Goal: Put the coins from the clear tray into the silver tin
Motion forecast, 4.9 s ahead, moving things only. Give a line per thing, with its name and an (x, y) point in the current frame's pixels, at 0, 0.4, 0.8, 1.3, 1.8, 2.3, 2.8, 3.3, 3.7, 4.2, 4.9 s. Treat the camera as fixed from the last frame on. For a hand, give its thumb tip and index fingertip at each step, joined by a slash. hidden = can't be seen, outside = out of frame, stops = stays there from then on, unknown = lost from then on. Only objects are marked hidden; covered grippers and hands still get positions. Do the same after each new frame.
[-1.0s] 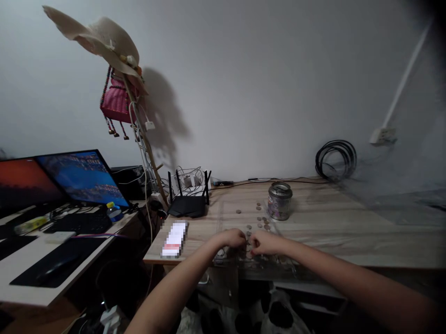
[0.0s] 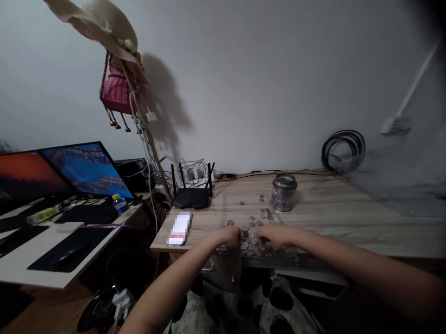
left hand: (237, 248)/(240, 247) (233, 248)/(238, 249) (242, 242)/(244, 240) (240, 214)/(242, 216) (234, 217)/(234, 217) (236, 221)/(237, 219) (236, 219)/(237, 219) (237, 219)/(237, 218) (240, 221)/(243, 219) (240, 220)/(240, 218) (238, 220)/(239, 217)
right hand: (276, 249)/(264, 248) (287, 247)/(282, 250) unknown

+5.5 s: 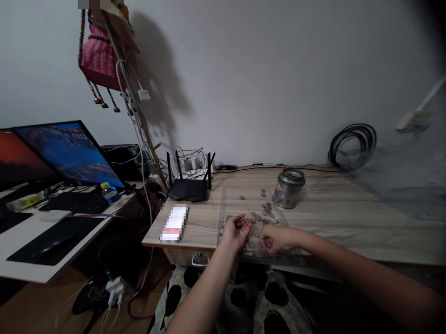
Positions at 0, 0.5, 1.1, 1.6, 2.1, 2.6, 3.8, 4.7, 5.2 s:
handful of coins: (240, 224) (240, 223) (244, 201) (241, 190) stops
left hand: (241, 218)/(242, 215) (241, 218)/(243, 215) (247, 196)/(253, 195) (245, 187)/(250, 187) (244, 188)/(244, 188) (243, 189)/(243, 188) (248, 194)/(248, 189) (245, 192)/(249, 192) (243, 191)/(248, 190)
right hand: (272, 252)/(265, 250) (279, 252)/(270, 245) (245, 196)/(245, 197) (285, 168)/(284, 167) (294, 171)/(295, 171) (294, 168)/(293, 166) (296, 169)/(296, 166) (298, 169)/(299, 168) (291, 169)/(289, 166)

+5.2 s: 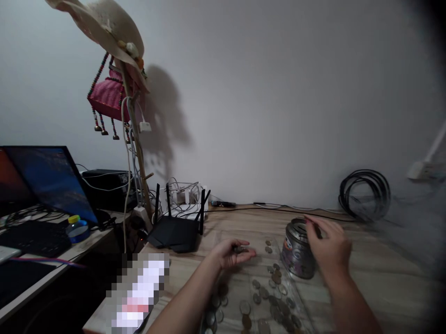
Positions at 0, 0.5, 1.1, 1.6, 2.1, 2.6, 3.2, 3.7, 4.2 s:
left hand: (243, 247)/(249, 245) (246, 251)/(254, 248) (244, 244)/(249, 244) (244, 250)/(253, 247) (245, 247)/(250, 244) (244, 239)/(251, 246) (240, 240)/(245, 242) (237, 232)/(248, 241) (245, 246)/(250, 248)
right hand: (305, 225)/(301, 220) (263, 242)/(259, 243) (307, 225)/(304, 220) (262, 240)/(259, 242) (310, 225)/(311, 226) (247, 256)/(243, 257) (310, 228)/(310, 229) (266, 239)/(261, 235) (247, 253)/(245, 255)

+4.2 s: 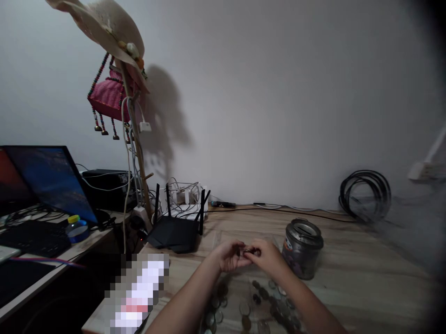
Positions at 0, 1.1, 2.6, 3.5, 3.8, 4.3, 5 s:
left hand: (244, 245)/(249, 248) (246, 247)/(250, 248) (242, 241)/(249, 244) (239, 233)/(251, 244) (238, 230)/(253, 242) (241, 238)/(251, 245) (234, 227)/(255, 235)
right hand: (247, 253)/(245, 254) (304, 225)/(302, 219) (306, 226)/(307, 226) (292, 224)/(290, 220) (247, 253)/(243, 253) (309, 227)/(310, 230) (249, 255)/(243, 255)

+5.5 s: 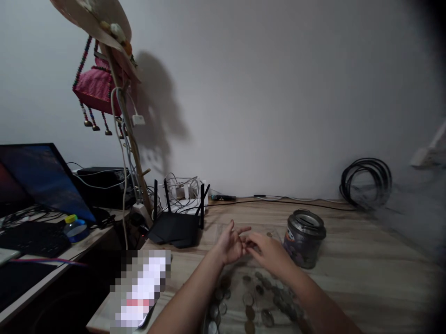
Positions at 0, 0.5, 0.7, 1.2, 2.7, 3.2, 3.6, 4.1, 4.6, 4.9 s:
handful of coins: hidden hidden hidden hidden hidden hidden hidden (252, 306) (244, 302) (248, 305)
left hand: (233, 220)/(251, 228) (236, 228)/(242, 228) (231, 227)/(238, 225) (245, 278)/(245, 275) outside outside/(266, 332) outside (254, 290)/(259, 300) (244, 289)/(248, 285) (245, 288)/(251, 289)
right hand: (252, 250)/(247, 247) (246, 276)/(242, 269) (239, 265)/(236, 246) (255, 274)/(249, 265) outside outside outside (263, 289)/(258, 283) outside (274, 316)/(268, 308)

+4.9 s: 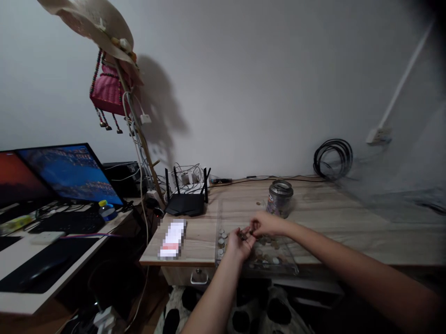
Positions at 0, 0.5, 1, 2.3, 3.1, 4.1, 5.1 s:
handful of coins: (242, 237) (239, 237) hidden (237, 203) stops
right hand: (258, 238)/(254, 235) (274, 264)/(265, 255) (276, 252)/(271, 253) (283, 182)/(283, 182) (251, 192)/(250, 191) (254, 191)/(252, 189) (285, 182)/(284, 183)

